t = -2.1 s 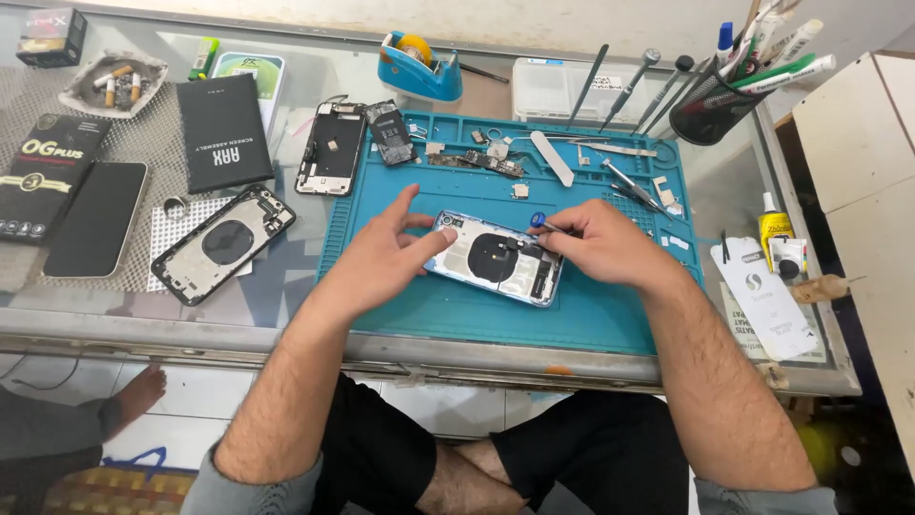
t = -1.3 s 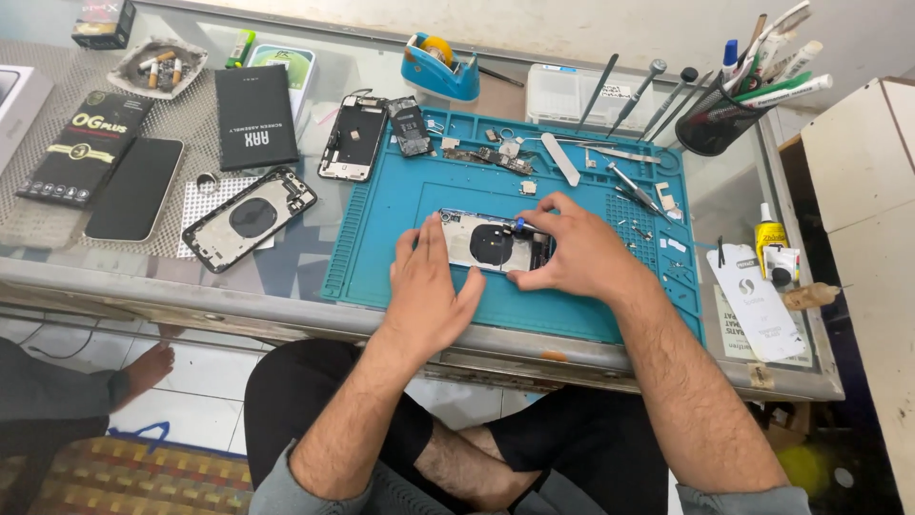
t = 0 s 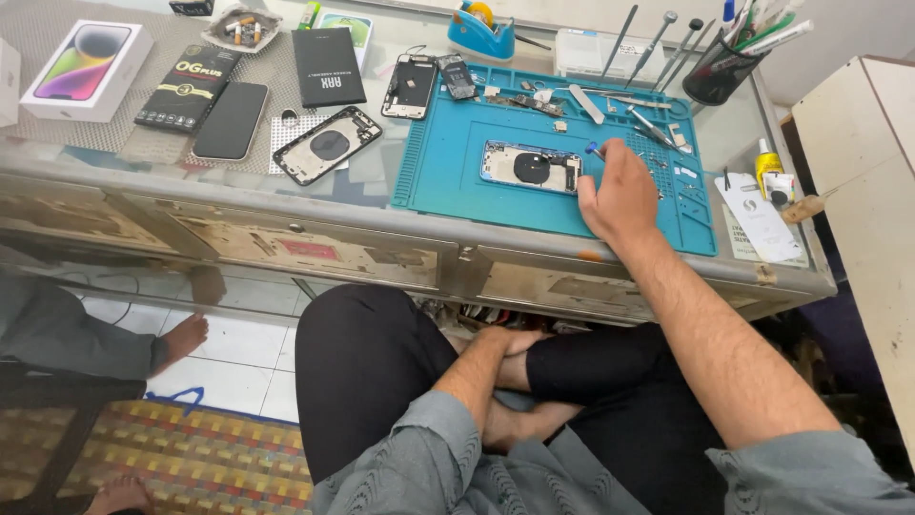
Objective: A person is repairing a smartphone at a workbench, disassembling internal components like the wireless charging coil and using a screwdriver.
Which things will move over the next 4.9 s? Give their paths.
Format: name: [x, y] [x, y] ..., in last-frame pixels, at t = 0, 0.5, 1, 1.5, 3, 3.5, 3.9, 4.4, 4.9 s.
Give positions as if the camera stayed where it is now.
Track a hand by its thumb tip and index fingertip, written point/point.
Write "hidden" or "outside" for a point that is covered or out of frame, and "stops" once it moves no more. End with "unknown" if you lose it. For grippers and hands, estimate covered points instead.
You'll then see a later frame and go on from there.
black phone housing: [327, 146] [327, 146] [327, 146] [331, 144] [542, 68] [537, 87] [533, 95] [569, 66] [550, 80]
screwdriver with blue cap: [595, 152] [601, 148] [602, 156] [589, 167] [542, 148] [610, 103] [620, 102] [654, 87] [641, 98]
left hand: [547, 333]/[522, 343] [518, 348]/[477, 367] [448, 376]/[427, 391] [344, 165]/[292, 107] [516, 103]/[526, 23] [513, 115]/[525, 40] [510, 122]/[525, 46] [500, 91]/[489, 39] [485, 193]/[482, 127]
right hand: [591, 180]/[600, 158] [589, 173]/[607, 145] [580, 167]/[600, 149] [560, 184]/[588, 150] [527, 186]/[527, 139] [582, 88]/[574, 71] [593, 92]/[574, 85] [626, 75]/[626, 101] [613, 89]/[598, 87]

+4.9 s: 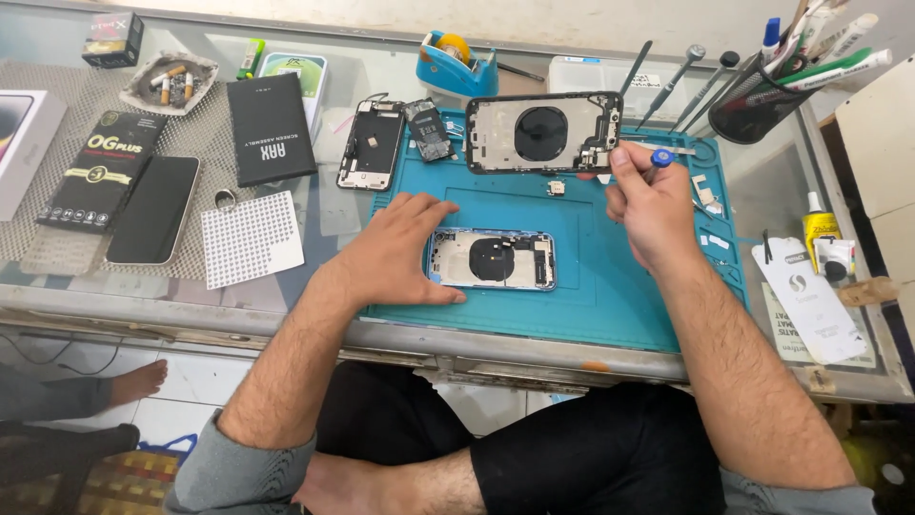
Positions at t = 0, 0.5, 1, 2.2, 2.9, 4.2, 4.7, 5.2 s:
blue phone housing: [492, 259] [492, 259] [492, 259] [491, 262] [451, 257] [447, 257] [418, 245] [407, 223]
black phone housing: [542, 133] [541, 139] [521, 215] [551, 140] [548, 144] [558, 137] [554, 138] [543, 157]
screwdriver with blue cap: [656, 166] [657, 170] [638, 181] [636, 177] [632, 175] [645, 171] [642, 173] [634, 185]
left hand: [459, 301]/[454, 211] [474, 292]/[463, 195] [466, 164]/[507, 199] [466, 296]/[458, 216] [380, 257]/[441, 214] [490, 256]/[423, 194] [444, 262]/[403, 185] [423, 252]/[391, 178]
right hand: [620, 154]/[601, 149] [618, 149]/[595, 136] [597, 180]/[571, 177] [592, 176]/[573, 166] [590, 173]/[572, 167] [604, 168]/[584, 162] [600, 170]/[581, 161] [583, 190]/[570, 186]

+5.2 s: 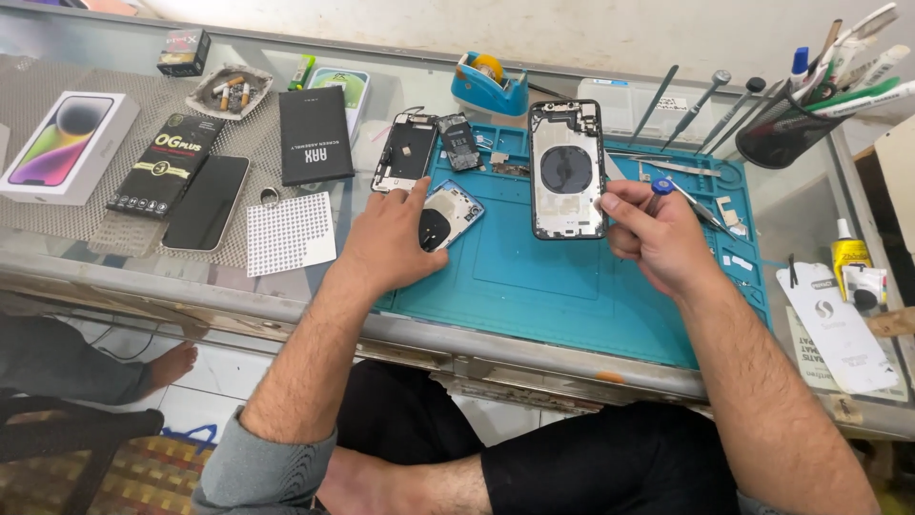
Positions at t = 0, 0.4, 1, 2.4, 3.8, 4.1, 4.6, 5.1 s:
black phone housing: [566, 169] [537, 187] [564, 208] [540, 239] stops
screwdriver with blue cap: [653, 197] [620, 224] [657, 260] [569, 227] [562, 227] stops
left hand: [447, 254]/[421, 183] [525, 210]/[510, 178] [537, 218]/[566, 194] [536, 239]/[562, 221] stops
right hand: [603, 201]/[591, 196] [571, 229]/[561, 217] [653, 275]/[632, 245] [558, 234]/[584, 201] [566, 223]/[574, 194] [573, 225]/[570, 195] [573, 230]/[574, 194] [564, 233]/[572, 193]

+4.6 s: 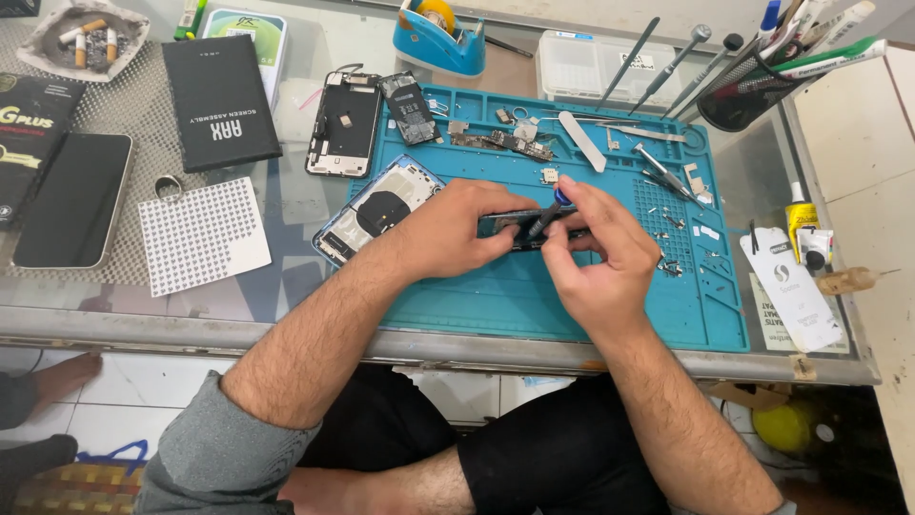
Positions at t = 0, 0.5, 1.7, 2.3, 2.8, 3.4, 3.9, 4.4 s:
screwdriver with blue cap: [548, 216] [548, 216] [603, 247] [606, 240] [561, 218] [547, 221] [542, 219] [537, 218]
left hand: [518, 230]/[544, 210] [518, 229]/[546, 207] [518, 228]/[547, 205] [517, 227]/[546, 205] [511, 236]/[550, 205] [501, 238]/[547, 204] stops
right hand: [561, 219]/[566, 180] [551, 224]/[565, 179] [589, 257]/[589, 234] [593, 253]/[593, 227] [543, 236]/[605, 175] [531, 237]/[565, 188] [531, 227]/[558, 187] [538, 223]/[548, 185]

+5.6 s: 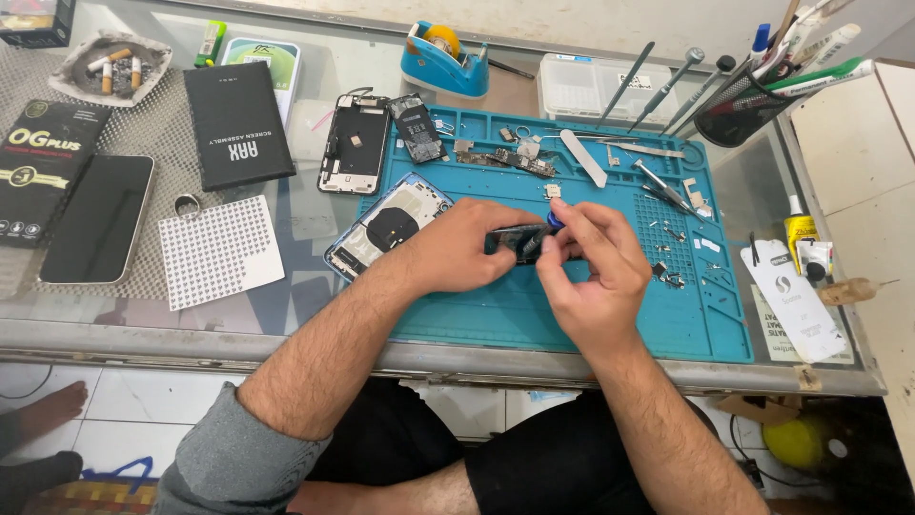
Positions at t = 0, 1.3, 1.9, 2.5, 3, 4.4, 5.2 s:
black phone housing: [532, 243] [551, 241] [550, 240] stops
screwdriver with blue cap: [543, 235] [585, 268] [599, 266] [687, 222] [700, 123] hidden hidden
thin black tweezers: [510, 69] [510, 69] [510, 69] [510, 69] [510, 69] [484, 52] outside
right hand: [553, 234]/[558, 202] [584, 272]/[578, 253] [605, 269]/[602, 249] [678, 224]/[682, 207] [693, 138]/[688, 120] [501, 66]/[496, 70] outside/[526, 5]

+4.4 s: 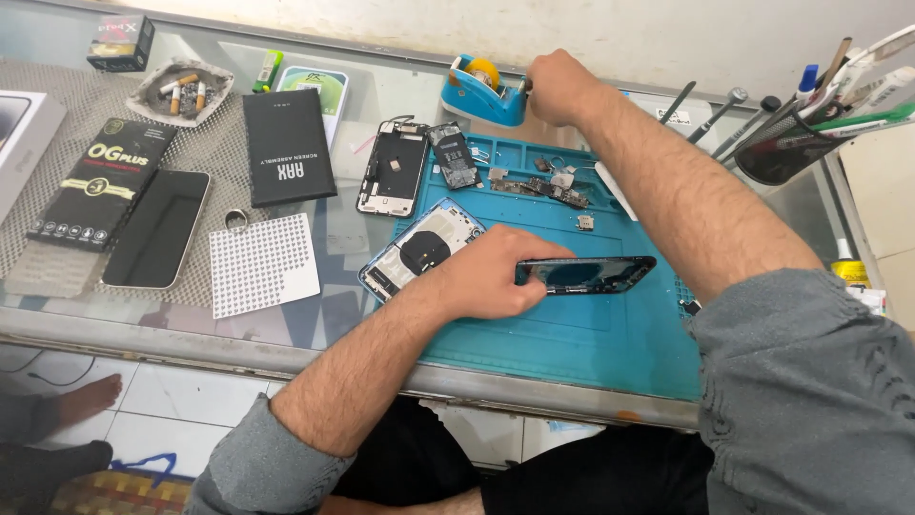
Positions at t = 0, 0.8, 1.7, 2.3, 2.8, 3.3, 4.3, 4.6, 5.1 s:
black phone housing: [582, 275] [580, 277] [585, 278] [584, 278] [586, 279] [584, 279] [584, 277] [582, 276] [545, 200]
thin black tweezers: [526, 86] [573, 24] [624, 318] [611, 315] [609, 315] [607, 316] [605, 315] [612, 320] [642, 330]
left hand: [534, 280]/[576, 262] [533, 282]/[574, 268] [533, 279]/[579, 259] [535, 279]/[581, 260] [534, 280]/[580, 261] [534, 280]/[579, 261] [535, 281]/[579, 261] [535, 277]/[577, 255] [500, 228]/[528, 188]
right hand: [540, 98]/[535, 102] [590, 36]/[570, 44] [600, 321]/[590, 310] [598, 320]/[587, 310] [604, 322]/[585, 310] [606, 321]/[586, 312] [600, 326]/[583, 310] [612, 327]/[592, 314] [635, 325]/[622, 320]

